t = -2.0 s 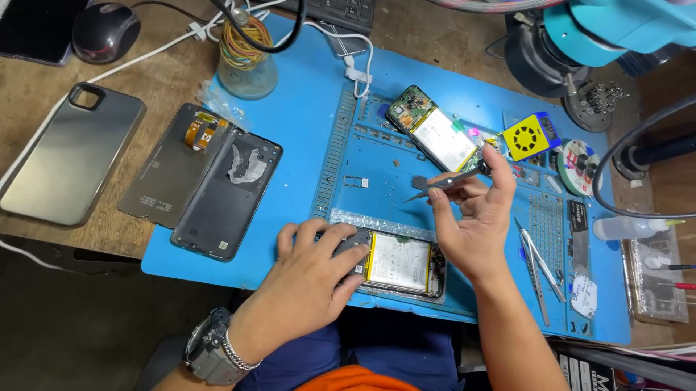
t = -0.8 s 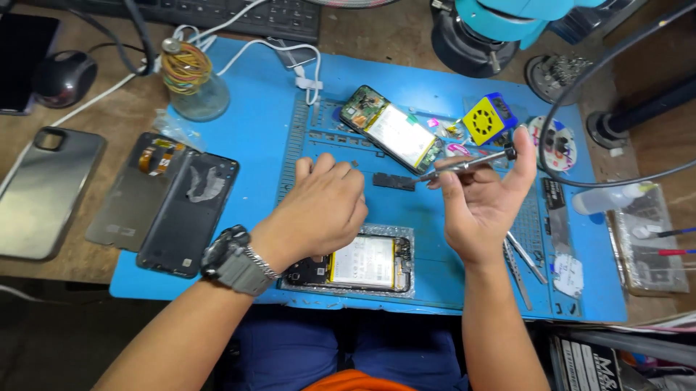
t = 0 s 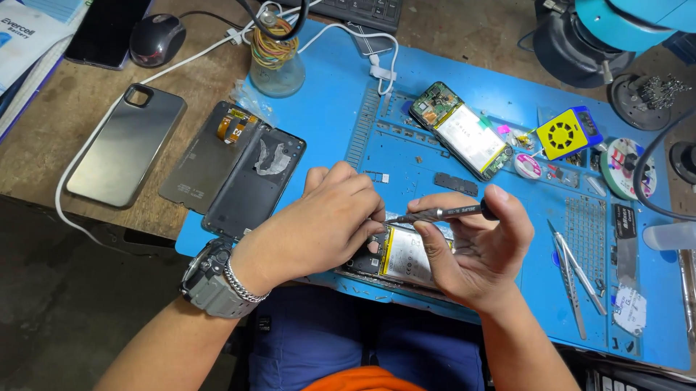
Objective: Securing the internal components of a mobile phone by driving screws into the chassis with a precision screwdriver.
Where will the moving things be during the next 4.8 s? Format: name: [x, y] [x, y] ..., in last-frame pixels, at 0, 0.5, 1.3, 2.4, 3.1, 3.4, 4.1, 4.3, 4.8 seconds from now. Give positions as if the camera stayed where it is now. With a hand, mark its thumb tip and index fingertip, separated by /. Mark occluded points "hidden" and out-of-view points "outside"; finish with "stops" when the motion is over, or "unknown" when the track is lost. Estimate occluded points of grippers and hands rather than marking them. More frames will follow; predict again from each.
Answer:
precision screwdriver: [444, 214] [412, 195] [394, 189] [368, 200] [484, 152] [452, 161] [441, 198] [448, 198] [443, 202]
left hand: [381, 228]/[370, 226] [359, 210]/[357, 219] [332, 249]/[356, 241] [355, 270]/[370, 249] [361, 280]/[375, 247] [371, 258]/[375, 244] [378, 214]/[380, 212] [377, 217]/[377, 217] [381, 220]/[384, 218]
right hand: [421, 231]/[487, 194] [400, 215]/[442, 169] [392, 208]/[416, 161] [372, 206]/[375, 182] [482, 162]/[522, 122] [452, 166]/[480, 131] [446, 213]/[489, 175] [453, 214]/[503, 177] [446, 220]/[488, 184]

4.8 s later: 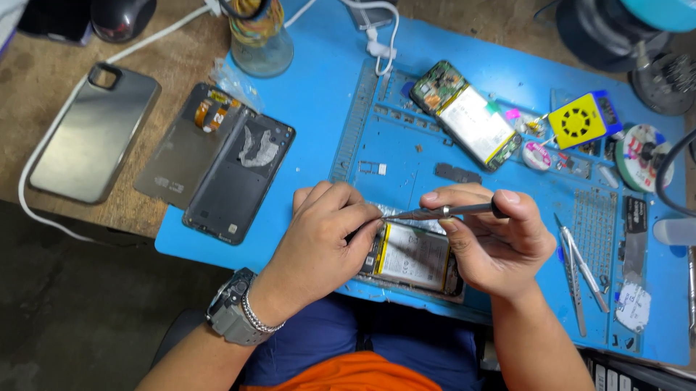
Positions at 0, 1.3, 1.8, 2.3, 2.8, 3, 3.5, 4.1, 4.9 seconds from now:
precision screwdriver: [446, 212] [433, 238] [410, 250] [392, 263] [391, 284] [390, 286] [390, 291] [467, 159] [449, 201]
left hand: [376, 224]/[380, 222] [375, 242]/[358, 257] [361, 296]/[368, 249] [359, 291]/[367, 256] [359, 288]/[368, 256] [358, 287]/[367, 259] [359, 286]/[371, 262] [369, 262]/[370, 255] [384, 227]/[379, 235]
right hand: [449, 229]/[500, 197] [439, 251]/[481, 222] [417, 263]/[425, 233] [405, 273]/[406, 256] [401, 311]/[397, 302] [402, 314]/[391, 307] [418, 311]/[391, 313] [468, 161]/[498, 118] [451, 213]/[501, 161]

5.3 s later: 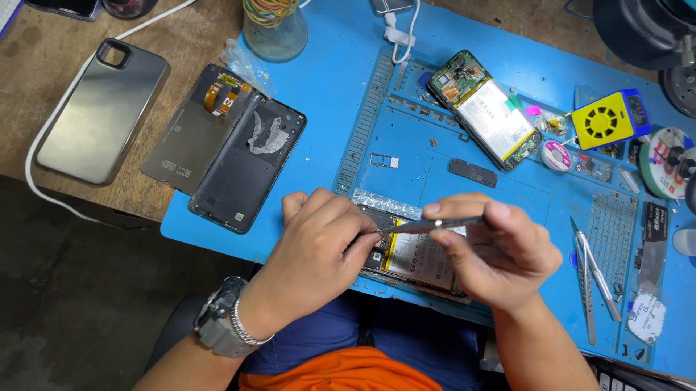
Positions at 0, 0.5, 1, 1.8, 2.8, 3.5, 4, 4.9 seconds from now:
precision screwdriver: [437, 225] [374, 252] [352, 275] [351, 275] [467, 158] [466, 181] [447, 202] [428, 204]
left hand: [373, 237]/[367, 239] [343, 289]/[351, 261] [342, 272]/[342, 243] [338, 271]/[341, 247] [355, 266]/[350, 243] [400, 210]/[396, 214] [393, 224]/[388, 219] [352, 246]/[386, 230]
right hand: [439, 238]/[494, 204] [383, 262]/[396, 233] [363, 296]/[363, 288] [362, 293]/[359, 287] [465, 164]/[500, 117] [464, 192]/[516, 139] [446, 215]/[483, 175] [428, 213]/[447, 176]

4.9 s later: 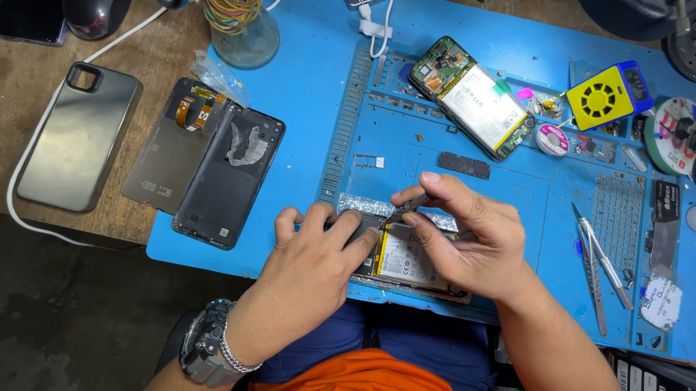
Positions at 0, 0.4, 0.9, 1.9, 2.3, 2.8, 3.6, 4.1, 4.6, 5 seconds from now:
precision screwdriver: [407, 207] [393, 226] [384, 225] [445, 158] [447, 190] [422, 228] [404, 224] [396, 238] [390, 246] [393, 248]
left hand: [337, 254]/[371, 235] [336, 256]/[374, 232] [339, 257]/[373, 234] [316, 255]/[344, 244] [363, 245]/[362, 231] [360, 241]/[352, 242] [359, 263]/[353, 225] [359, 243]/[347, 233] stops
right hand: [410, 216]/[423, 177] [400, 235]/[400, 215] [398, 237]/[389, 219] [448, 162]/[478, 121] [451, 198]/[513, 138] [428, 242]/[477, 210] [409, 230]/[428, 190] [408, 246]/[412, 224] [415, 261]/[407, 243] [410, 260]/[404, 248]

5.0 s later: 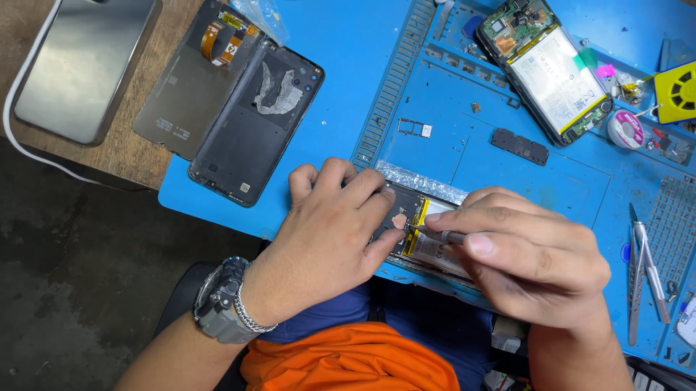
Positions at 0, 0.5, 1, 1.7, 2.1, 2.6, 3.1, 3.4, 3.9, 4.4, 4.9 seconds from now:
precision screwdriver: [448, 237] [605, 133] [690, 137] [584, 283] [576, 280] [546, 270] [543, 272] [546, 279] [538, 285] stops
small black plastic cover plate: [519, 147] [519, 147] [520, 150] [520, 271] [510, 256] [491, 257] [490, 256] [489, 258] [492, 258] [489, 258] [507, 261]
left hand: [399, 222]/[385, 209] [407, 222]/[397, 202] [496, 152]/[478, 158] [585, 271]/[581, 281] [521, 254]/[579, 218] [503, 285]/[531, 244] [498, 283]/[523, 240] [496, 284]/[517, 244] [501, 283]/[518, 240] [502, 279]/[518, 236] [507, 279]/[511, 259]
right hand: [463, 251]/[468, 239] [605, 129]/outside [679, 139]/outside [538, 277]/[541, 265] [530, 278]/[530, 270] [501, 270]/[503, 272] [499, 277]/[503, 272] [497, 281]/[515, 296] [495, 282]/[516, 306] stops

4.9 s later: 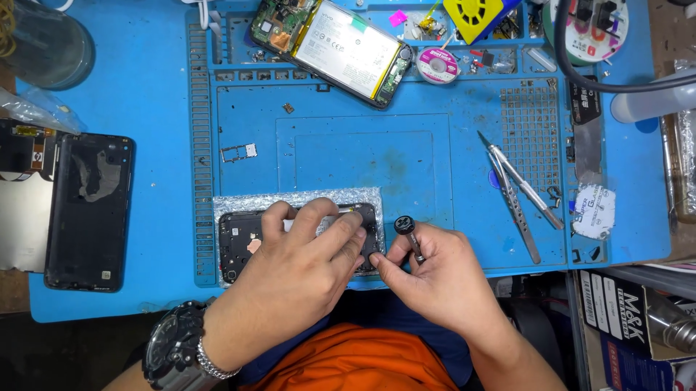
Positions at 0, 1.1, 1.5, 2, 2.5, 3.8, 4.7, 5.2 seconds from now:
precision screwdriver: [412, 241] [447, 178] [295, 114] [437, 186] [436, 221] [394, 261] [412, 243] [385, 260]
left hand: [356, 258]/[357, 236] [345, 291]/[355, 256] [344, 287]/[346, 277] [361, 245]/[344, 230] [363, 245]/[363, 240] [364, 248]/[350, 247] [348, 257]/[351, 253] [336, 263]/[348, 254]
right hand: [375, 258]/[395, 272] [421, 191]/[499, 149] [287, 134]/[303, 62] [410, 199]/[518, 139] [409, 237]/[503, 186] [387, 260]/[428, 278] [399, 253]/[447, 229] [387, 263]/[403, 252]

